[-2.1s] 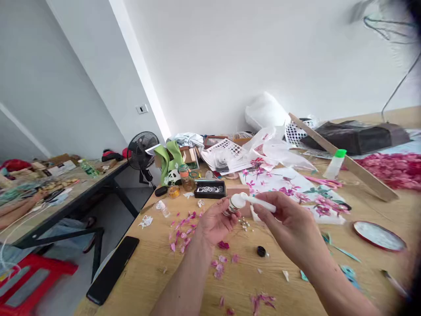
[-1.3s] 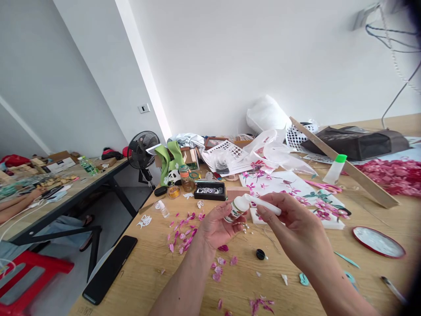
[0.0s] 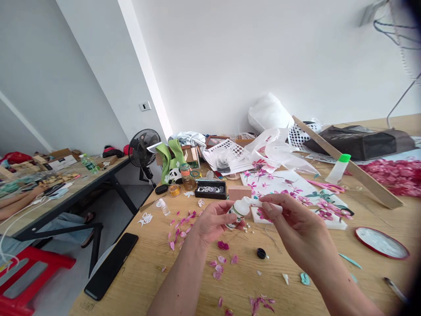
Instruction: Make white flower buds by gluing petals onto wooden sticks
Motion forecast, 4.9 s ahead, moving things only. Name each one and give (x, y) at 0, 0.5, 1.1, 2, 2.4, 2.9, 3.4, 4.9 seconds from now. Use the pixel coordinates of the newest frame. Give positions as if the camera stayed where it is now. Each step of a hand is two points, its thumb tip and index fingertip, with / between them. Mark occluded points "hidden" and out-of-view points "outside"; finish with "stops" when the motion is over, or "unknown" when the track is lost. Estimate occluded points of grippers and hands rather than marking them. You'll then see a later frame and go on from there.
small white glue bottle: (238, 213) (238, 213) (238, 213) (237, 212) (237, 212) (236, 212) (231, 210) (231, 207)
white flower bud piece: (262, 205) (263, 205) (263, 205) (260, 205) (255, 203) (254, 203) (255, 202) (265, 196)
left hand: (239, 217)/(244, 209) (239, 217)/(244, 209) (237, 216)/(243, 209) (240, 221)/(245, 212) (240, 219)/(245, 213) (237, 216)/(247, 212) (231, 212)/(240, 207) (239, 217)/(237, 201)
right hand: (264, 204)/(260, 203) (263, 205)/(261, 201) (263, 207)/(259, 205) (264, 207)/(257, 205) (266, 209)/(257, 208) (268, 210)/(256, 209) (266, 210)/(256, 208) (271, 196)/(265, 196)

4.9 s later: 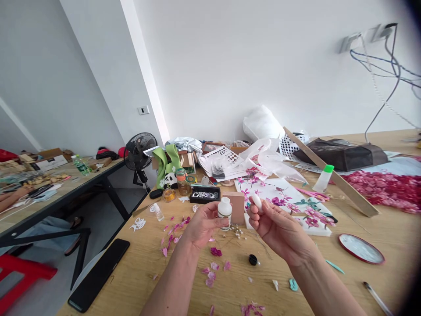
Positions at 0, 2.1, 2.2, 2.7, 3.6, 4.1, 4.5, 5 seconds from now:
small white glue bottle: (224, 212) (140, 293) (140, 292) (140, 292) stops
white flower bud piece: (257, 202) (225, 304) outside outside outside outside stops
left hand: (232, 222)/(230, 207) (146, 298)/(142, 283) (145, 299)/(141, 284) (144, 303)/(134, 281) outside outside outside outside
right hand: (261, 203)/(256, 203) outside outside outside outside outside outside outside

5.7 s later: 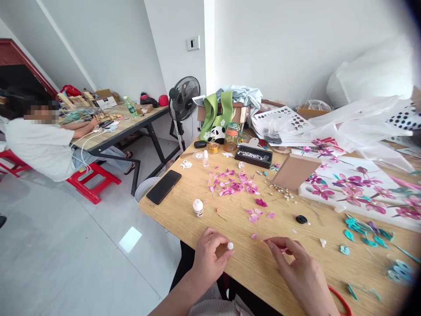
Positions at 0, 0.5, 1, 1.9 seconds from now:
white flower bud piece: (230, 246) (234, 244) (240, 248) (237, 246)
small pink flower on a stem: (265, 241) (276, 246) (283, 247) hidden
left hand: (230, 249)/(230, 248) (233, 248)/(233, 249) (239, 247)/(239, 250) (237, 248)/(239, 249)
right hand: (268, 243)/(268, 246) (279, 244)/(279, 245) (285, 247)/(285, 244) (271, 241)/(271, 245)

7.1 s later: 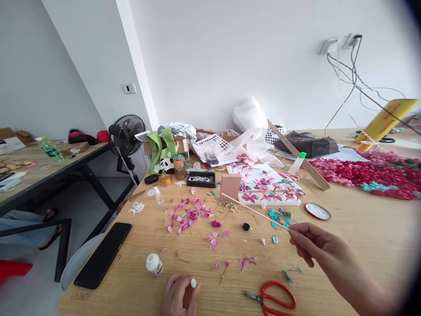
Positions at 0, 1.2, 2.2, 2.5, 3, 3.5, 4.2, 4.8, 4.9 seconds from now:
white flower bud piece: (193, 283) (225, 294) (234, 296) (228, 290) (229, 294) (226, 296) (218, 289) stops
long wooden stick: (258, 212) (262, 275) (265, 274) (255, 265) (258, 270) (262, 257) (247, 261) (267, 259) (282, 234)
left hand: (195, 283)/(194, 281) (232, 299)/(228, 303) (245, 305)/(237, 301) (239, 297)/(232, 295) (239, 300)/(232, 300) (235, 303)/(231, 301) (229, 296)/(224, 293) (223, 294)/(220, 295) (222, 295)/(220, 295)
right hand: (289, 231)/(291, 235) (276, 271)/(264, 269) (301, 259)/(282, 243) (297, 276)/(302, 250) (272, 273)/(261, 254) (281, 260)/(276, 250) (273, 261)/(270, 252) (278, 256)/(274, 246) (274, 256)/(271, 252)

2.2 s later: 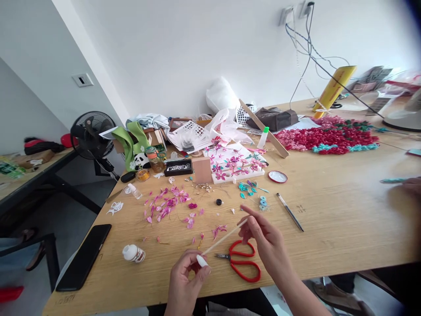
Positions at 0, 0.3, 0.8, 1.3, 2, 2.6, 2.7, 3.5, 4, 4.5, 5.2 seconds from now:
white flower bud piece: (202, 261) (197, 258) (198, 260) (194, 262) (188, 259) (189, 259) (190, 259) stops
long wooden stick: (225, 237) (220, 232) (221, 235) (226, 224) (215, 230) (231, 224) (240, 201) (218, 217) (207, 227) (206, 229) (209, 228)
left hand: (209, 265)/(206, 263) (205, 260)/(202, 260) (204, 262)/(202, 264) (201, 265)/(199, 265) (196, 261)/(193, 260) stops
right hand: (249, 218)/(239, 209) (249, 232)/(251, 211) (232, 235)/(223, 222) (239, 222)/(237, 216) (234, 225)/(233, 219) (237, 220)/(237, 213) (233, 221)/(235, 218) (198, 245)/(200, 246) (190, 253)/(191, 258) stops

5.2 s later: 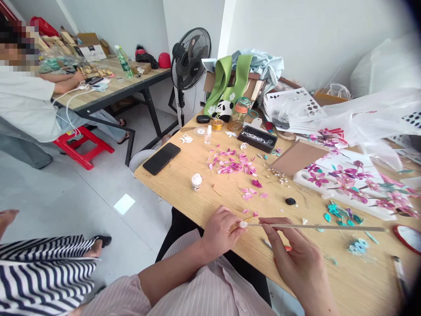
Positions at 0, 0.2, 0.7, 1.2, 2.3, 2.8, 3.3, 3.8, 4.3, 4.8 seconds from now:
white flower bud piece: (243, 225) (243, 225) (243, 225) (242, 225) (243, 226) (243, 225) (242, 225) (232, 220) stops
long wooden stick: (314, 226) (314, 227) (309, 224) (305, 223) (296, 229) (327, 241) (330, 246) (360, 236) (375, 243) outside
left hand: (246, 229)/(243, 227) (246, 230)/(243, 227) (247, 229)/(243, 227) (247, 229)/(242, 227) (248, 229)/(242, 228) (246, 228)/(243, 227) (244, 226)/(244, 225) (234, 222)/(233, 223) stops
right hand: (266, 228)/(260, 229) (266, 228)/(259, 226) (265, 226)/(261, 228) (262, 228)/(258, 229) (258, 231)/(252, 227) (271, 233)/(264, 230) (274, 237)/(268, 231) (295, 232)/(288, 226) (341, 252)/(327, 246) outside

